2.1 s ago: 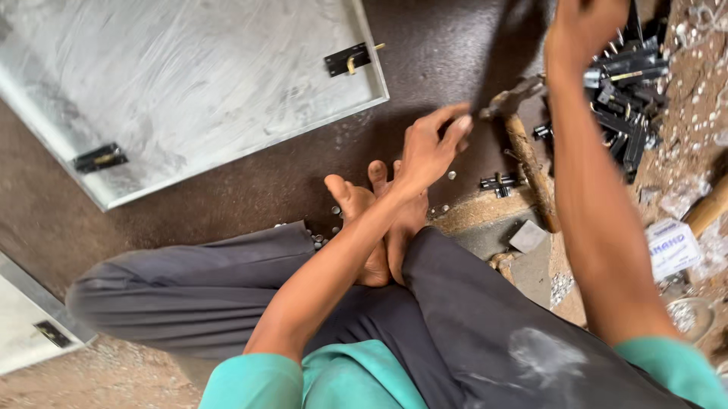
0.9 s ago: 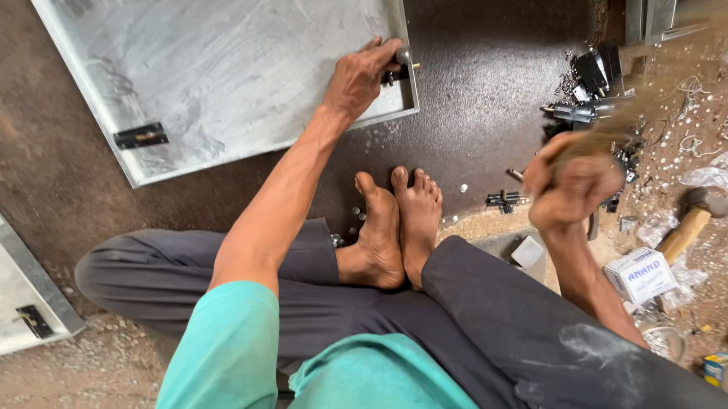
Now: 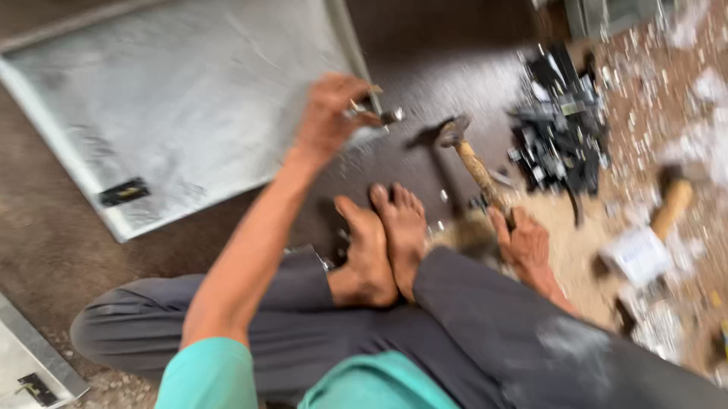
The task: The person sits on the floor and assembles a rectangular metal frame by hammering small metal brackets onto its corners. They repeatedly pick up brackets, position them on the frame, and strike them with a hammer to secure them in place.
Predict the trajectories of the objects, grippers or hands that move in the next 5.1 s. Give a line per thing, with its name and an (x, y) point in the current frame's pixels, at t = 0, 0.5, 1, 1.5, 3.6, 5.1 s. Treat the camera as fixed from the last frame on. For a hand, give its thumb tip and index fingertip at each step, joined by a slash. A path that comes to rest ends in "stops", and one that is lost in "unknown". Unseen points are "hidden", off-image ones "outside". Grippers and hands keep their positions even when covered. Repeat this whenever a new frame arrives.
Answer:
rectangular metal tray frame: (193, 108) (193, 108) (191, 109) (181, 159) (220, 129) (140, 134)
wooden-handled ball-peen hammer: (475, 168) (477, 169) (477, 169) (477, 169) (397, 127) (468, 134)
thick cylindrical metal punch: (390, 117) (434, 173) stops
left hand: (367, 109)/(365, 87) (353, 132)/(334, 123) (326, 147)/(313, 143) (326, 123)/(303, 118) (340, 71)/(327, 61) (181, 198)/(175, 191)
right hand: (490, 209)/(505, 217) (533, 33)/(534, 36) (522, 66)/(514, 67) (350, 125)/(359, 104) (434, 172)/(435, 184) (264, 210)/(236, 201)

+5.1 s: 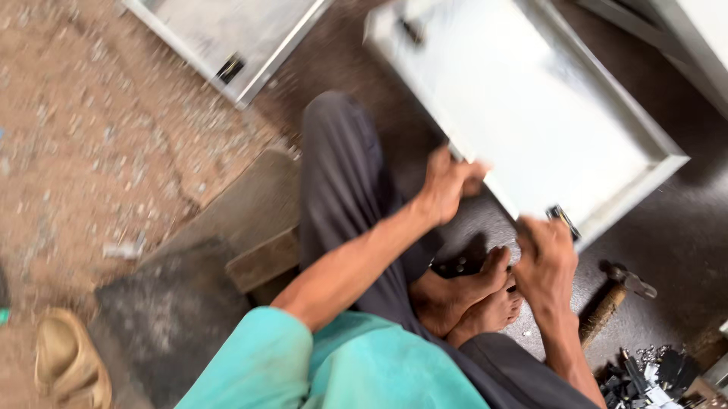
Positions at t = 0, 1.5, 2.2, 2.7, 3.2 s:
rectangular metal tray frame: (529, 114) outside hidden hidden hidden
rectangular metal tray frame: hidden outside (567, 175) (534, 172) (534, 172)
left hand: (484, 160)/(477, 150) (436, 97)/(442, 83) (500, 257)/(494, 241) (581, 313)/(566, 294) (571, 233)/(600, 218)
right hand: (515, 235)/(517, 211) (721, 180)/outside outside (674, 403)/(668, 394) (652, 376)/(653, 374)

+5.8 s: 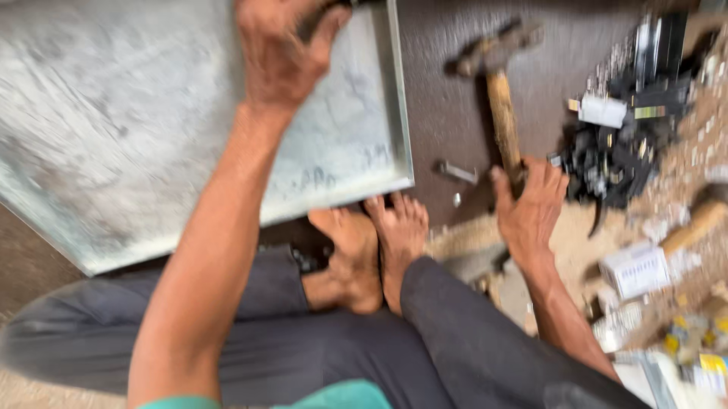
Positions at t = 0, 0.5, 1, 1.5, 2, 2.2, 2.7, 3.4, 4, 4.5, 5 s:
wooden-handled ball-peen hammer: (503, 114) (470, 58) (472, 52) (665, 99) (613, 84) (591, 87) (511, 100) (532, 31) (562, 53) (496, 76) (496, 40)
thick cylindrical metal punch: (458, 173) (458, 173) (458, 173) (458, 173) (458, 173) (458, 173) (458, 173) (458, 173) (530, 76) (479, 21) outside
thin metal rod punch: hidden hidden hidden hidden (497, 175) (499, 166) hidden hidden (451, 39) stops
black bracket with brass pin: (336, 7) hidden hidden hidden hidden hidden hidden hidden outside stops
left hand: outside/(329, 4) outside/(343, 18) unknown
right hand: (493, 165)/(530, 147) (481, 122)/(478, 139) (493, 108)/(488, 135) (644, 153)/(607, 173) (599, 151)/(576, 171) (583, 147)/(561, 169) (522, 162)/(513, 185) (513, 97)/(504, 109) (559, 117)/(546, 147) (505, 140)/(496, 167) (533, 98)/(504, 125)

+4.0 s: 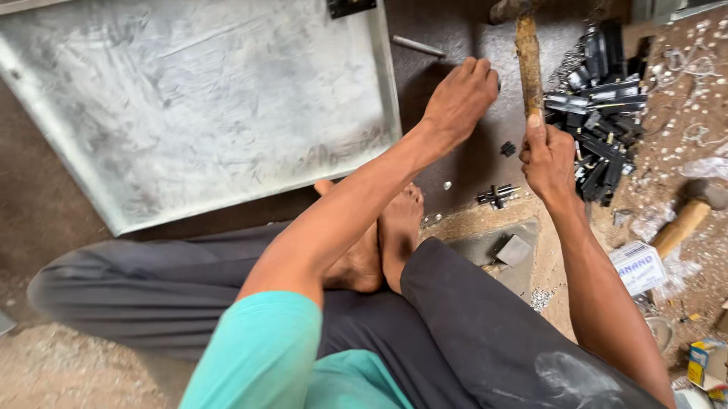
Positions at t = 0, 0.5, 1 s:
wooden-handled ball-peen hammer: (529, 68) (472, 92) (465, 59)
thick cylindrical metal punch: (496, 84) (444, 41) outside
right hand: (533, 123)/(527, 153) (486, 147)/(481, 172) (502, 103)/(481, 131)

